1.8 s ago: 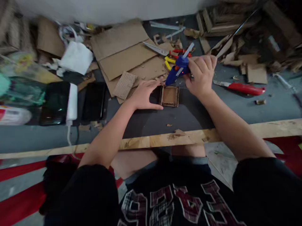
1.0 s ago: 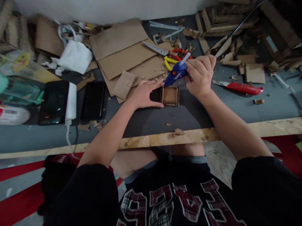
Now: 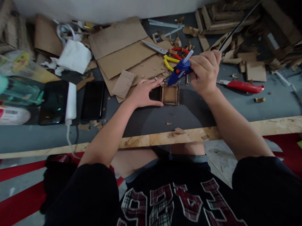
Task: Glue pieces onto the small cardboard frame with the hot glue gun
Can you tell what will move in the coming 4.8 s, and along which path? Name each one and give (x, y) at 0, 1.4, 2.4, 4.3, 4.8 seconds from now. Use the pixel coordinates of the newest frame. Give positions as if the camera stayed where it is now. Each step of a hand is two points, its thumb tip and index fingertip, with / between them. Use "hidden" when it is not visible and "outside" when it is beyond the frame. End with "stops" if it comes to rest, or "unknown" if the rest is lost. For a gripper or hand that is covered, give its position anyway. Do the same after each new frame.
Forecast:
blue hot glue gun: (181, 69) (188, 65) (180, 67) (206, 59) (206, 59)
right hand: (189, 66)/(180, 62) (194, 68)/(189, 57) (187, 66)/(181, 58) (196, 75)/(188, 87) unknown

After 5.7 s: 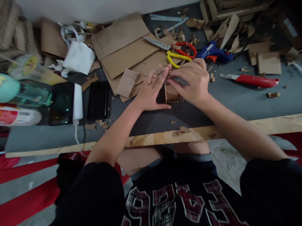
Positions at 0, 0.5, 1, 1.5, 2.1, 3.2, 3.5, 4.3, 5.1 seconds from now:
small square cardboard frame: (173, 93) (173, 93) (173, 93) (173, 93) (173, 93) (173, 93) (173, 93) (173, 93) (172, 87)
left hand: (171, 109)/(170, 70) (161, 82)/(162, 72) (166, 83)/(164, 82) (165, 83)/(165, 80) (167, 84)/(167, 78) (161, 85)/(168, 87) (161, 83)/(166, 87) (162, 85)/(169, 85) (171, 104)/(166, 67)
right hand: (167, 82)/(166, 77) (177, 76)/(176, 76) (174, 80)/(173, 82) (174, 82)/(174, 80) (175, 82)/(174, 82) (176, 83)/(176, 84) (176, 83)/(176, 86) (176, 83)/(176, 84) (180, 82)/(179, 69)

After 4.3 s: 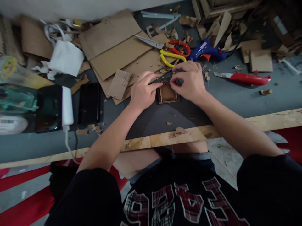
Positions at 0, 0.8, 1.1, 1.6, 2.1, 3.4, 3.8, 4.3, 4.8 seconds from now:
small square cardboard frame: (168, 93) (166, 88) (168, 87) (167, 89) (168, 89) (170, 94) stops
left hand: (157, 86)/(163, 85) (166, 105)/(159, 67) (166, 108)/(161, 67) (165, 111)/(162, 71) (166, 110)/(164, 71) (168, 110)/(166, 73) stops
right hand: (171, 83)/(171, 84) (174, 82)/(173, 68) (175, 80)/(171, 75) (175, 80)/(171, 79) (175, 82)/(169, 79) (170, 82)/(167, 82) stops

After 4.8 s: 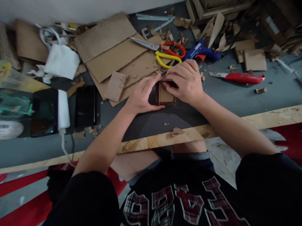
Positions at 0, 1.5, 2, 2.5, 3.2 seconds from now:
small square cardboard frame: (167, 94) (164, 90) (163, 88) (163, 89) (164, 92)
right hand: (166, 82)/(163, 82) (171, 82)/(168, 78) (172, 79)/(169, 73) (172, 82)/(168, 78) (167, 83)/(166, 80)

